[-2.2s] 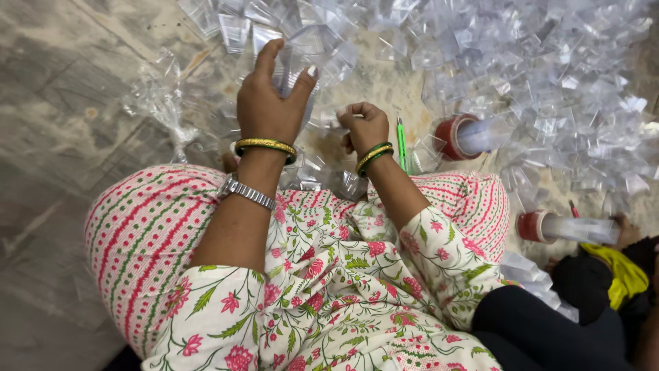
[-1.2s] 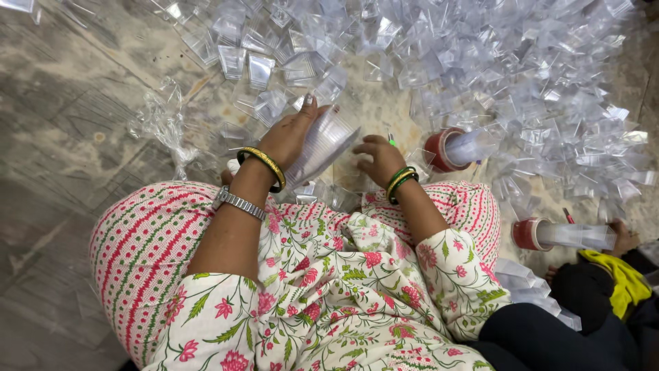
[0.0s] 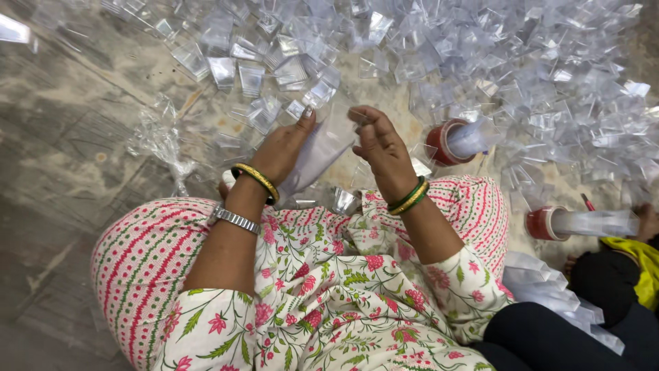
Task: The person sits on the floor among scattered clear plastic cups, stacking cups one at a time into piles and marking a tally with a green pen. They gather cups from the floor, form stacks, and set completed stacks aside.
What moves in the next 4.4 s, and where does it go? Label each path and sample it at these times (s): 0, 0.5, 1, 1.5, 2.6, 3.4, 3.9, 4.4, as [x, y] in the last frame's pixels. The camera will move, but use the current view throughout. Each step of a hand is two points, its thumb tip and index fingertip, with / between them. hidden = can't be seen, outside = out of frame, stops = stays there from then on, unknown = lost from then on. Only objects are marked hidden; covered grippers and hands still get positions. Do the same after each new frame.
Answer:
stack of clear plastic cups: [318, 153] [323, 147] [320, 154] [332, 139] [316, 148] [298, 132] [291, 119] [288, 116]
green pen-shaped cutter: [393, 153] [393, 153] [393, 153] [393, 153] [393, 153] [381, 147] [342, 122] [305, 136]
left hand: [309, 113]/[313, 137] [304, 115]/[319, 112] [306, 111]/[324, 140] [313, 117]/[326, 128] [303, 109]/[322, 114] [256, 93]/[282, 84] [244, 103]/[258, 88] [243, 106]/[266, 90]
right hand: [364, 129]/[352, 113] [329, 160]/[347, 113] [348, 149]/[354, 109] [329, 156]/[368, 98] [338, 151]/[342, 110] [383, 152]/[389, 148] [350, 130]/[345, 114] [317, 144]/[313, 125]

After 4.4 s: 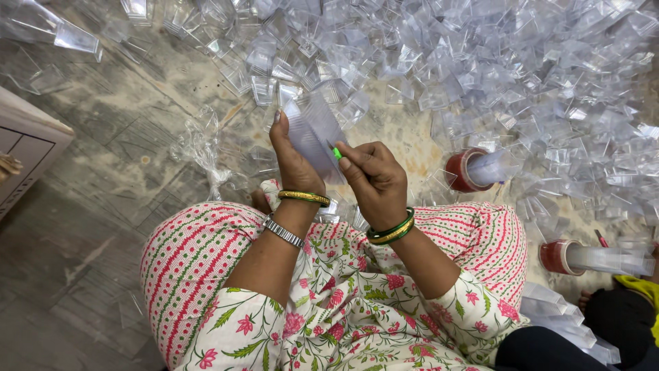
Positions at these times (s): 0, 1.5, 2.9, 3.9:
stack of clear plastic cups: [314, 134] [350, 151] hidden hidden
green pen-shaped cutter: [338, 155] [401, 161] stops
left hand: [274, 121]/[295, 108] [327, 121]/[351, 118] [275, 98]/[240, 93] [285, 125]/[257, 120]
right hand: [342, 162]/[340, 144] [343, 184]/[378, 117] [503, 195]/[502, 181] [255, 131]/[240, 102]

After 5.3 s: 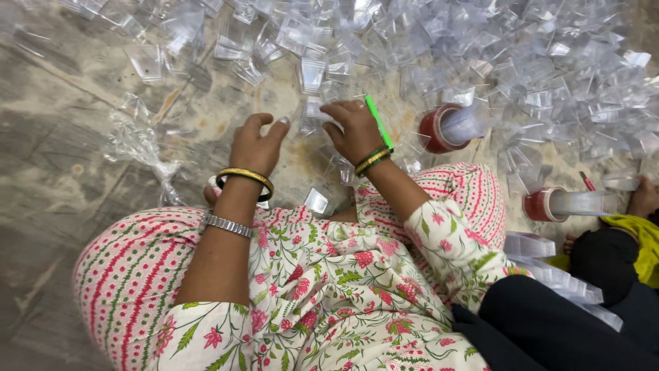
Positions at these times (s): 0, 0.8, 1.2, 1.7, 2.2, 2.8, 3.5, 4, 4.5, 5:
stack of clear plastic cups: hidden [302, 140] [303, 137] [289, 120] [303, 136] [299, 142] [277, 147] [280, 148] [281, 149] [312, 166]
left hand: [284, 122]/[268, 119] [324, 159]/[320, 115] [321, 154]/[319, 108] [311, 120]/[291, 99] [326, 154]/[315, 114] [320, 155]/[316, 124] [282, 111]/[283, 109] [288, 116]/[286, 113] [289, 116]/[284, 117] [328, 180]/[312, 136]
right hand: [328, 129]/[325, 116] [347, 125]/[343, 117] [502, 112]/[501, 108] [430, 99]/[427, 88] [360, 124]/[359, 116] [375, 117]/[374, 113] [357, 144]/[364, 142] [366, 156]/[375, 142] [356, 162]/[361, 159] [325, 157]/[314, 134]

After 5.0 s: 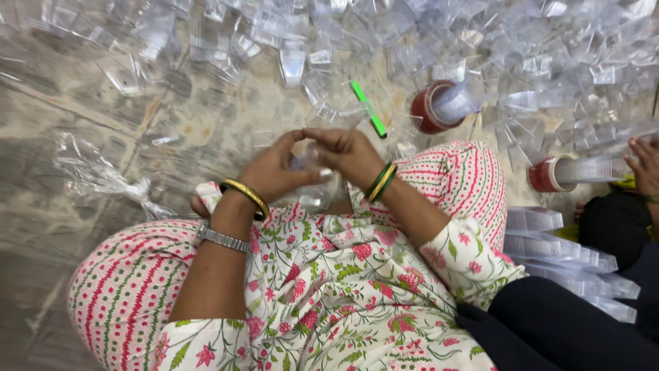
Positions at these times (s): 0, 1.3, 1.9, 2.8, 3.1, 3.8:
stack of clear plastic cups: [305, 162] [285, 131] [275, 151] [279, 151] [277, 153] [305, 144]
left hand: [322, 175]/[303, 131] [290, 130]/[263, 122] [259, 113]/[260, 120] [270, 114]/[267, 120] [273, 115]/[267, 121] [299, 155]/[288, 120]
right hand: [318, 151]/[304, 129] [313, 120]/[307, 112] [302, 65]/[290, 21] [304, 97]/[304, 75] [314, 132]/[300, 106] [326, 133]/[332, 89]

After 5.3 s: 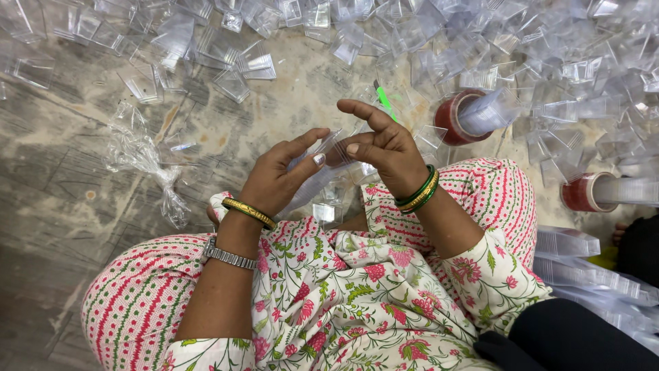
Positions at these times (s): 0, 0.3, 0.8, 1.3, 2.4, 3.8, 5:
stack of clear plastic cups: [317, 171] [315, 171] [307, 167] [281, 149] [314, 156] [327, 151] [346, 174]
clear plastic cup: [345, 149] [345, 147] [368, 110] [369, 137] [363, 123] hidden hidden
left hand: [318, 162]/[325, 133] [318, 161]/[323, 135] [309, 155]/[304, 128] [278, 124]/[267, 98] [315, 130]/[323, 114] [306, 99]/[354, 105] [315, 150]/[322, 104]
right hand: [352, 148]/[342, 105] [357, 145]/[348, 103] [388, 113]/[388, 76] [390, 127]/[379, 108] [370, 102]/[371, 95] [382, 131]/[375, 123] [378, 206]/[360, 113]

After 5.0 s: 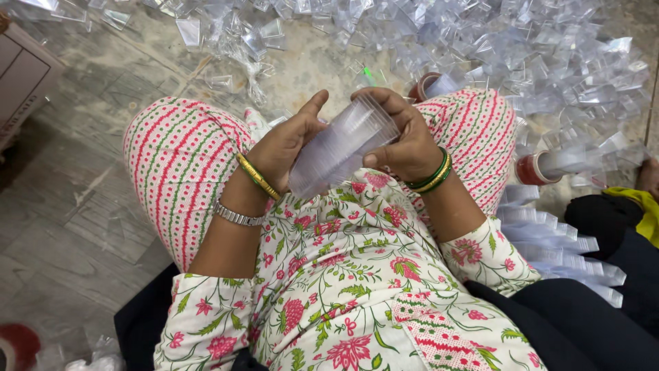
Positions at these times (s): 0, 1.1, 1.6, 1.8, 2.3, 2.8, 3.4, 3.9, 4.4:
stack of clear plastic cups: [342, 146] [346, 152] [344, 135] [338, 134] [356, 133] [355, 147] [350, 157] stops
left hand: [319, 124]/[328, 98] [315, 145]/[337, 139] [303, 132]/[317, 136] [306, 128]/[317, 126] [333, 130]/[346, 121] [337, 147]/[346, 147] [339, 153]/[349, 142] [337, 152]/[345, 156] [340, 150]/[351, 138]
right hand: [365, 162]/[356, 93] [385, 173]/[374, 85] [388, 135]/[379, 71] [374, 138]/[362, 74] [393, 131]/[382, 89] [383, 149]/[381, 104] [383, 154]/[371, 118] [387, 146]/[377, 114] [380, 161]/[371, 122]

